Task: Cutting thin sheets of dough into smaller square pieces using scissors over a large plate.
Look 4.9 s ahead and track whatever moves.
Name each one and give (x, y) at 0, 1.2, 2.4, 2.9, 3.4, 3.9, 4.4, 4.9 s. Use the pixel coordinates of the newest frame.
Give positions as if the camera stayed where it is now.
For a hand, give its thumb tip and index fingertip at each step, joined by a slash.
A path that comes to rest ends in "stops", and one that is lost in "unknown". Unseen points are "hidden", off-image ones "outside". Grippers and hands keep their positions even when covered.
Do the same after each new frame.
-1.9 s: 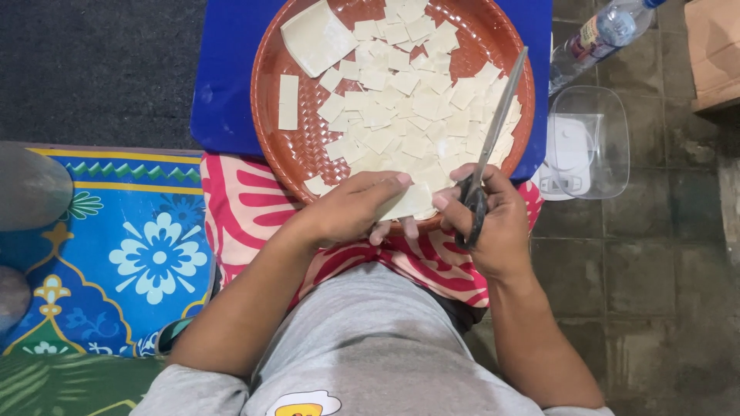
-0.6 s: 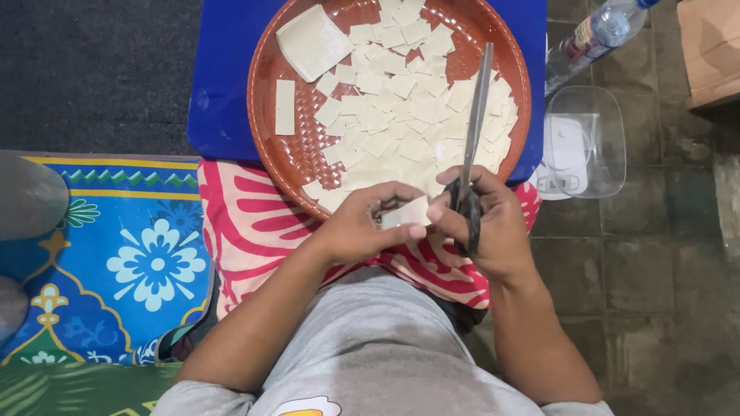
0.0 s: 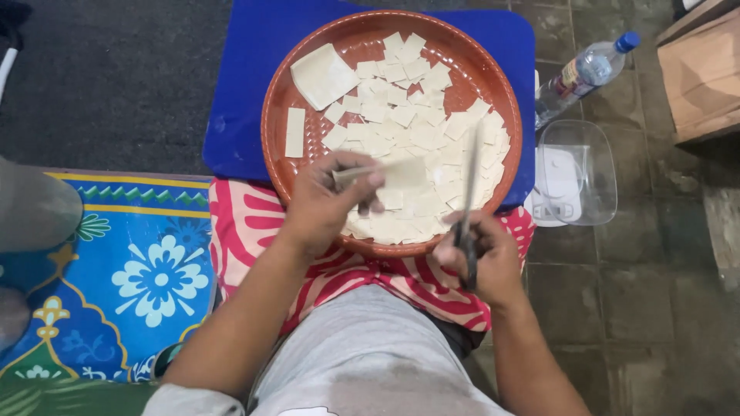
black-handled scissors: (467, 220) (435, 237) (429, 250) (431, 243) (428, 241) (463, 233) (490, 265) (426, 279)
narrow dough strip: (387, 174) (409, 163) (413, 158) (421, 163) (420, 167) hidden hidden hidden
left hand: (383, 180)/(376, 167) (417, 163)/(412, 147) (401, 140)/(433, 132) (410, 151)/(442, 133) (409, 149)/(443, 142) (364, 179)/(362, 151) (364, 206)/(365, 202) (356, 178)/(362, 171)
right hand: (435, 256)/(447, 219) (400, 276)/(410, 240) (404, 286)/(410, 255) (401, 280)/(409, 249) (400, 276)/(406, 252) (435, 247)/(438, 239) (464, 265)/(467, 264) (410, 306)/(415, 281)

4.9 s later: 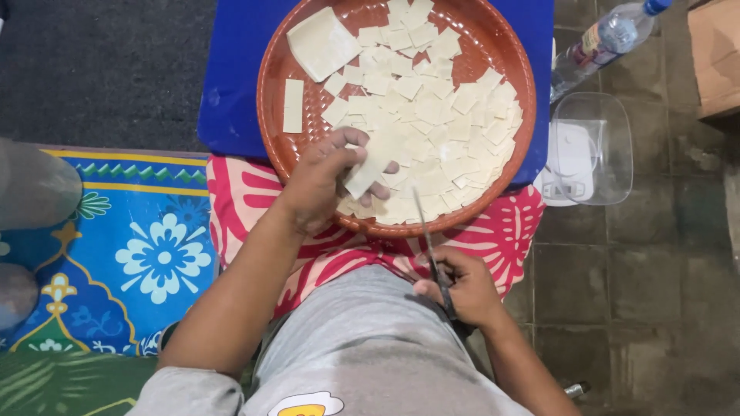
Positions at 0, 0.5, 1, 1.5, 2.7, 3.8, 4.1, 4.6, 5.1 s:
narrow dough strip: (369, 170) (393, 191) (373, 179) (369, 188) (381, 190) (383, 179) (382, 175) (389, 192) (390, 187)
left hand: (360, 151)/(366, 144) (388, 198)/(393, 185) (372, 182)/(375, 171) (378, 193)/(382, 187) (385, 196)/(386, 180) (373, 183)/(385, 161) (364, 179)/(384, 148) (380, 192)/(404, 155) (382, 183)/(402, 150)
right hand: (415, 286)/(420, 260) (416, 297)/(416, 270) (422, 297)/(420, 269) (423, 296)/(424, 267) (411, 282)/(416, 260) (415, 271)/(420, 254) (415, 287)/(419, 264) (415, 287)/(418, 266) (411, 274)/(417, 257)

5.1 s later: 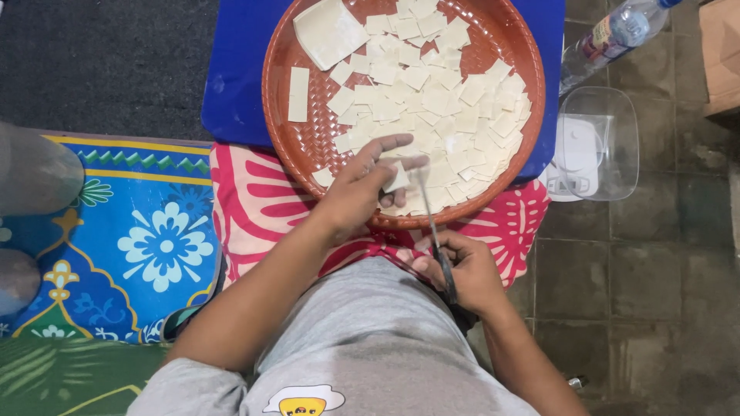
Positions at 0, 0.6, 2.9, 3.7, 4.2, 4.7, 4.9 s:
black-handled scissors: (436, 240) (588, 185) (564, 176) (599, 182) (585, 148) (576, 121) (574, 116)
left hand: (388, 172)/(409, 139) (320, 91)/(319, 79) unknown
right hand: (415, 265)/(421, 248) (551, 176)/(550, 188) (538, 171)/(540, 173) (564, 170)/(579, 176) (552, 152)/(567, 154) (551, 137)/(570, 136) (548, 136)/(570, 134)

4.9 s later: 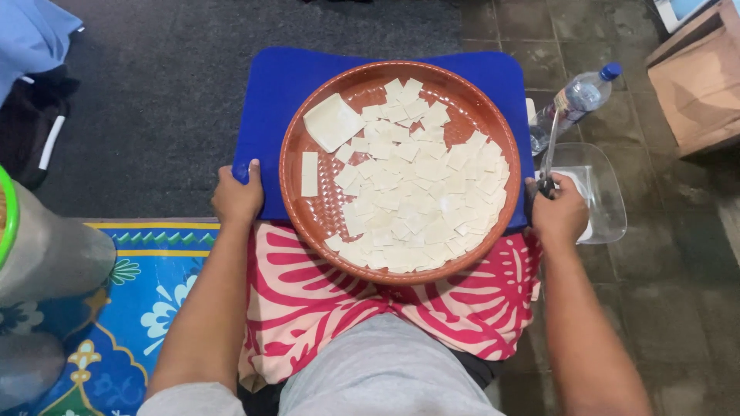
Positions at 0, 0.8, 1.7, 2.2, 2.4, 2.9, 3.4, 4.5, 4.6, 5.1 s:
black-handled scissors: (549, 165) (558, 172) (561, 171) (561, 170) (561, 170) (561, 167) (555, 164) (579, 187) (585, 199) (535, 336)
blue lap table: (384, 135) (384, 130) (391, 133) (393, 135) (393, 132) (393, 128) (384, 114) (387, 131) (388, 133) (389, 119)
left hand: (255, 162)/(238, 173) (259, 160)/(242, 171) (260, 153)/(235, 168) (264, 153)/(237, 168) (262, 150)/(235, 164) (260, 157)/(236, 169) (262, 157)/(242, 165) (239, 182)/(237, 186) (237, 190)/(235, 191) (287, 319)/(266, 286)
right hand: (531, 184)/(550, 181) (533, 184)/(548, 180) (535, 181)/(551, 178) (534, 181)/(550, 179) (535, 181)/(550, 179) (540, 175)/(553, 172) (532, 172)/(545, 170) (553, 188)/(571, 183) (557, 201)/(578, 196) (500, 309)/(529, 300)

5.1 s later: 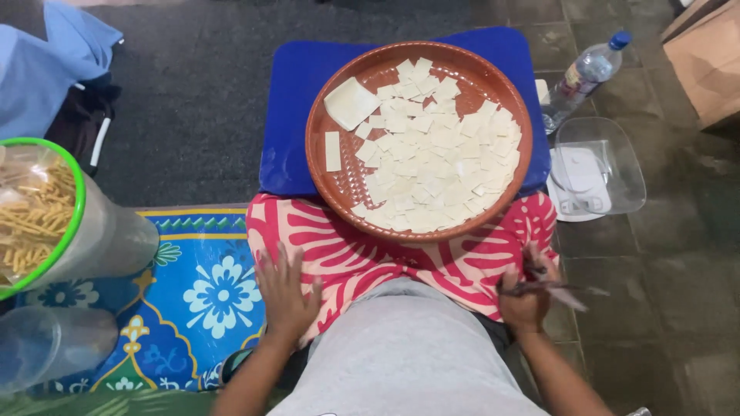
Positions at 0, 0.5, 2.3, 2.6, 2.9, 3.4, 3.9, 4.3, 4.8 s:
black-handled scissors: (546, 288) (513, 315) hidden hidden (483, 285) (477, 286) stops
left hand: (318, 279)/(300, 248) (322, 316)/(313, 285) unknown
right hand: (513, 266)/(539, 255) (486, 310)/(505, 280) (485, 299)/(501, 277) (454, 279)/(462, 252) (472, 291)/(489, 265) (469, 292)/(487, 269) stops

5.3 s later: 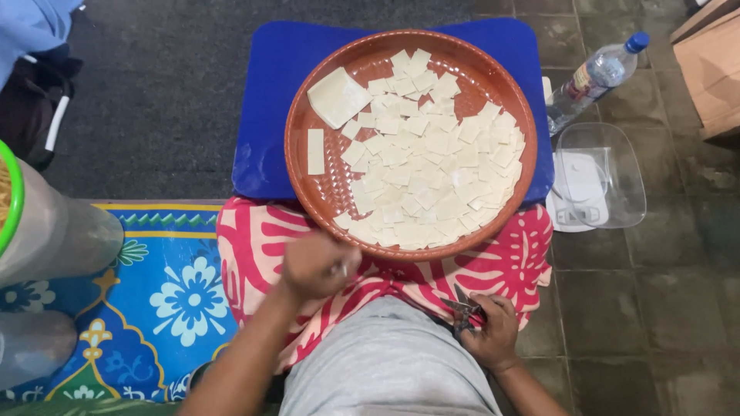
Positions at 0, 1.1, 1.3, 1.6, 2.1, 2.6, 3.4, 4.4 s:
black-handled scissors: (465, 311) (463, 318) (463, 320) (463, 320) (464, 320) (462, 322) (470, 312) (416, 284)
square dough sheet: (338, 97) (338, 97) (338, 97) (337, 99) (340, 101) (341, 103) (362, 194) (392, 219)
left hand: (352, 247)/(344, 262) (361, 108)/(351, 109) (364, 112)/(351, 109) (364, 112)/(353, 111) (360, 110)/(355, 110) (351, 100)/(350, 108) (333, 191)/(364, 178) (369, 216)/(405, 208)
right hand: (459, 318)/(475, 295) (457, 326)/(475, 301) (460, 328)/(476, 303) (460, 329)/(475, 303) (457, 329)/(476, 304) (461, 332)/(476, 305) (446, 320)/(459, 291) (397, 317)/(399, 290)

